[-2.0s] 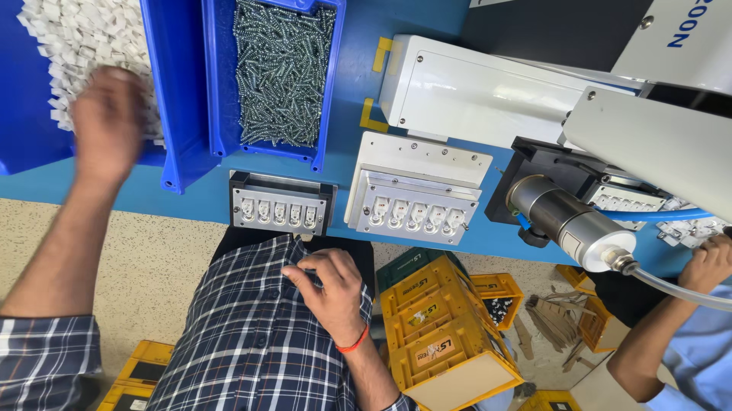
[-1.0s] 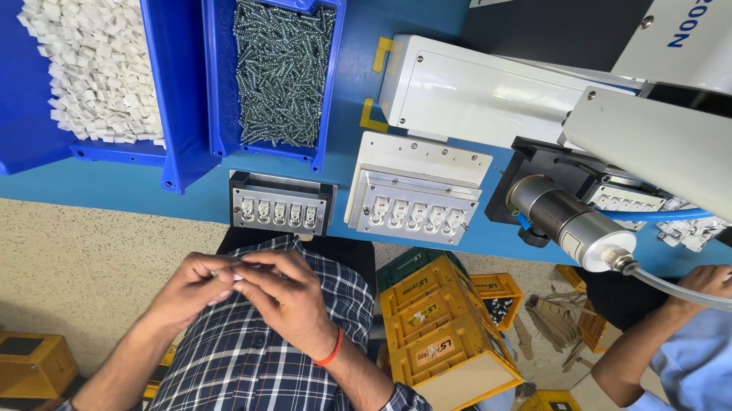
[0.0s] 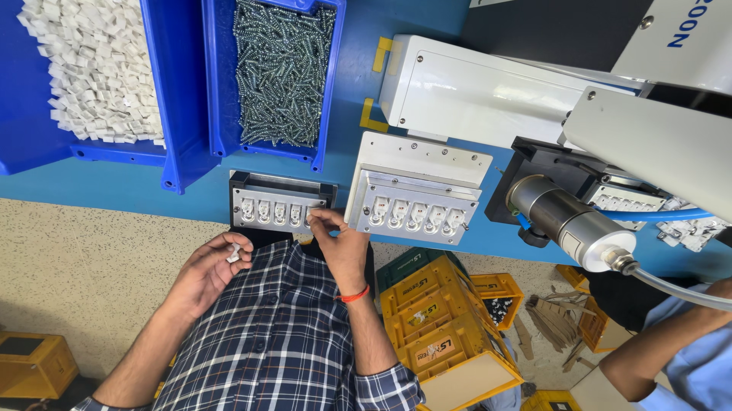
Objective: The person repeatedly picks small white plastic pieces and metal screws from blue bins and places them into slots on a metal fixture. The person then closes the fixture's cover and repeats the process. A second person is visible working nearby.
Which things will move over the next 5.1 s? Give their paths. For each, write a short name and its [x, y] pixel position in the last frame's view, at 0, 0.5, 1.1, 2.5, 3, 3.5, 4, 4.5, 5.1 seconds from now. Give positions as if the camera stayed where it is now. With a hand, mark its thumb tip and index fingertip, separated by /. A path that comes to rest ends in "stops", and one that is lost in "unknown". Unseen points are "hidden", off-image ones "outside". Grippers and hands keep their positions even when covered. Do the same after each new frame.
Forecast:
handful of white plastic pieces: [233, 253] [239, 252] hidden [235, 235] [238, 238] [220, 227] [219, 225] [239, 230] [218, 233]
left hand: [234, 249]/[246, 244] [237, 250]/[256, 235] [249, 258]/[272, 231] [237, 240]/[253, 224] [246, 246]/[260, 224] [233, 228]/[245, 220] [214, 223]/[229, 219] [234, 234]/[239, 219] [219, 230]/[232, 223]
right hand: [311, 220]/[312, 213] [309, 219]/[312, 210] [255, 272]/[253, 260] [290, 215]/[293, 205] [252, 253]/[249, 237] [287, 216]/[285, 207] [280, 212]/[278, 207] [255, 235]/[257, 216] [262, 214]/[260, 208]

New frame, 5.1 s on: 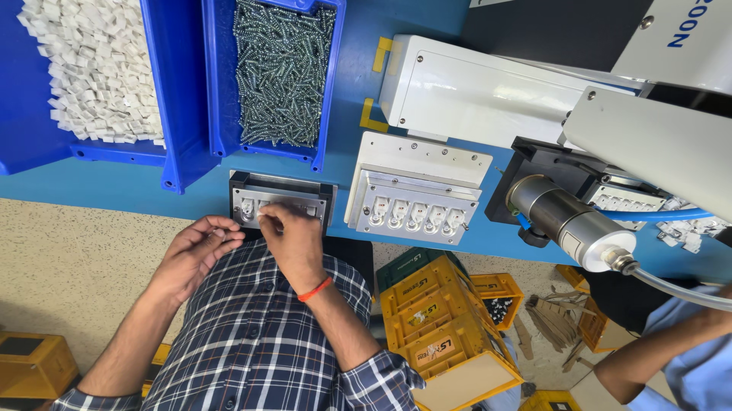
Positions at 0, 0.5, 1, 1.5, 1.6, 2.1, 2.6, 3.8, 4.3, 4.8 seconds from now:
bunch of assembled white switch parts: hidden hidden hidden hidden hidden [308, 213] [252, 209] [224, 230] [11, 193] hidden
left hand: [219, 231]/[233, 225] [204, 235]/[219, 217] [207, 244]/[226, 222] [98, 170]/[43, 132] [108, 178]/[85, 160] [186, 229]/[189, 219] [245, 219]/[243, 200] [196, 215]/[231, 213] [22, 182]/[35, 180] unknown
right hand: [262, 216]/[261, 210] [263, 207]/[262, 203] [216, 250]/[215, 245] [258, 219]/[253, 212] [253, 216]/[250, 210] [248, 207]/[245, 204] [264, 216]/[262, 204] [259, 253]/[261, 238] [209, 235]/[198, 212] [275, 206]/[264, 181]

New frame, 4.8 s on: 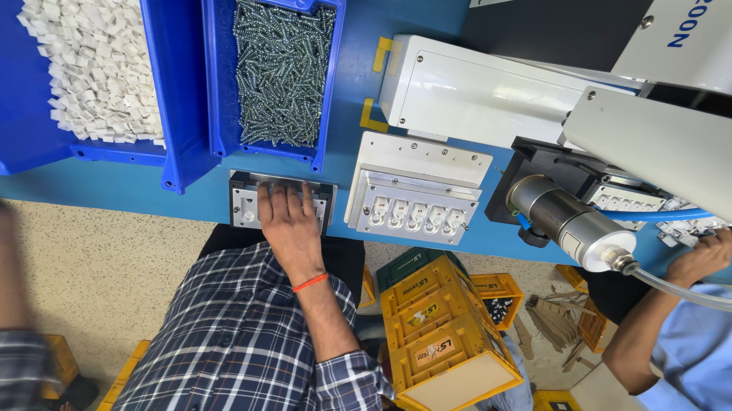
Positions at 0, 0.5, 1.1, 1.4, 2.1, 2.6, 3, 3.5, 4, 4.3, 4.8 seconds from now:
metal five-slot fixture plate: [279, 210] [426, 252] [537, 247] stops
metal five-slot fixture plate: [416, 213] [416, 213] [432, 220] [432, 217] [273, 255] [278, 228] [287, 217] stops
metal five-slot fixture plate: [627, 202] [627, 202] [627, 202] [624, 203] [426, 254] [416, 222] [426, 219] stops
handful of metal screws: hidden hidden hidden hidden hidden hidden hidden hidden hidden [303, 117] [276, 135]
right hand: [273, 207]/[262, 181] [431, 259]/[440, 237] [581, 245]/[609, 226] [624, 212]/[637, 195] [429, 267]/[443, 228] [406, 248]/[412, 188] [518, 232]/[542, 222] [611, 120]/[635, 111] [562, 188]/[584, 181] [483, 252]/[489, 243] [450, 257]/[451, 250]

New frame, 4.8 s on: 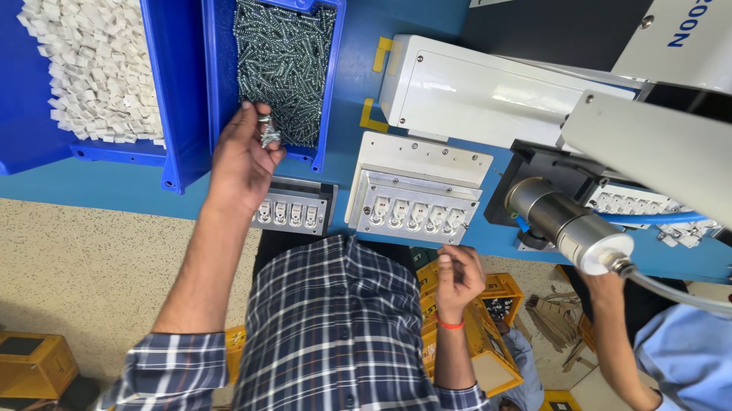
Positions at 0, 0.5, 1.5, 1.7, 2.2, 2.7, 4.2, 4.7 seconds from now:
handful of metal screws: [269, 132] [267, 108] [273, 193] [270, 239] [255, 268] [227, 231] [272, 236] [282, 243]
left hand: [243, 102]/[263, 111] [252, 102]/[272, 92] [267, 186]/[288, 185] [273, 245]/[288, 241] [261, 275]/[269, 271] [225, 233]/[239, 230] [270, 240]/[281, 238] [281, 247]/[286, 243]
right hand: [444, 255]/[445, 247] [390, 267]/[394, 259] [302, 268]/[312, 255] [282, 263]/[285, 249] [274, 279]/[266, 268] [305, 238]/[309, 231] [294, 225]/[297, 215] [292, 225]/[297, 217]

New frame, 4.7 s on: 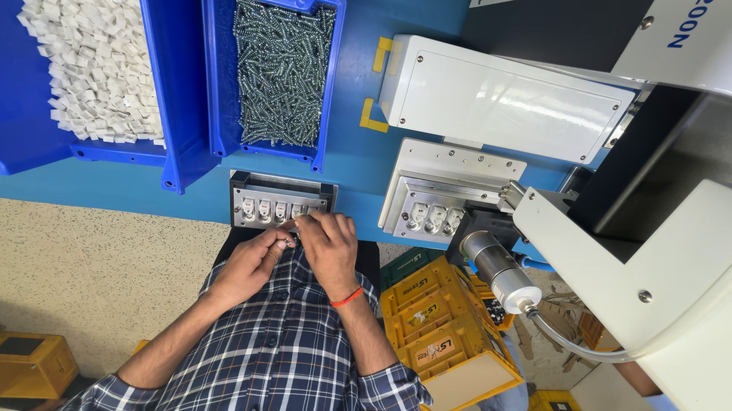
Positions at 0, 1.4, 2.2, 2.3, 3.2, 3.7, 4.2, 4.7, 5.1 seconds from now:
handful of metal screws: [286, 242] [276, 242] [249, 238] [267, 239] [244, 242] [231, 237] [218, 233] stops
left hand: [285, 246]/[291, 242] [279, 249]/[286, 248] [260, 242]/[269, 234] [265, 245]/[272, 239] [246, 245]/[252, 217] [243, 242]/[245, 213] [214, 235]/[219, 222] stops
right hand: [296, 224]/[301, 216] [282, 256]/[282, 245] [293, 229]/[289, 216] [283, 238]/[278, 225] [275, 232]/[270, 219] [267, 235]/[266, 226] [269, 220]/[266, 213] [269, 218]/[266, 208] [275, 139]/[274, 123]

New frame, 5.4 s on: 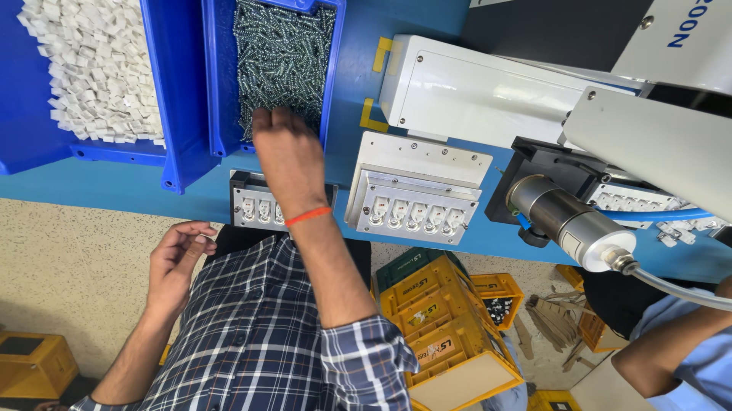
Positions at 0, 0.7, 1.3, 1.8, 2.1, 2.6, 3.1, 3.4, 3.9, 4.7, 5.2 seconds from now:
handful of white plastic pieces: hidden hidden hidden hidden [133, 92] [106, 105] [128, 226] [218, 281] [232, 245] [234, 239] [247, 235]
left hand: [202, 238]/[207, 227] [228, 239]/[234, 229] [170, 215]/[173, 202] [186, 134]/[159, 86] [118, 68]/[141, 74] [96, 80]/[117, 76] [115, 210]/[137, 245] [214, 277]/[216, 301] [228, 227]/[247, 239] [240, 242]/[248, 231] [253, 236]/[261, 232]
right hand: [274, 131]/[269, 122] [232, 247]/[228, 236] [252, 218]/[249, 212] [240, 244]/[262, 230] [274, 259]/[298, 259] [277, 264]/[296, 256] [230, 304]/[239, 281] [225, 303]/[230, 282] [316, 232]/[314, 223] [311, 221]/[312, 214] [297, 230]/[300, 219]

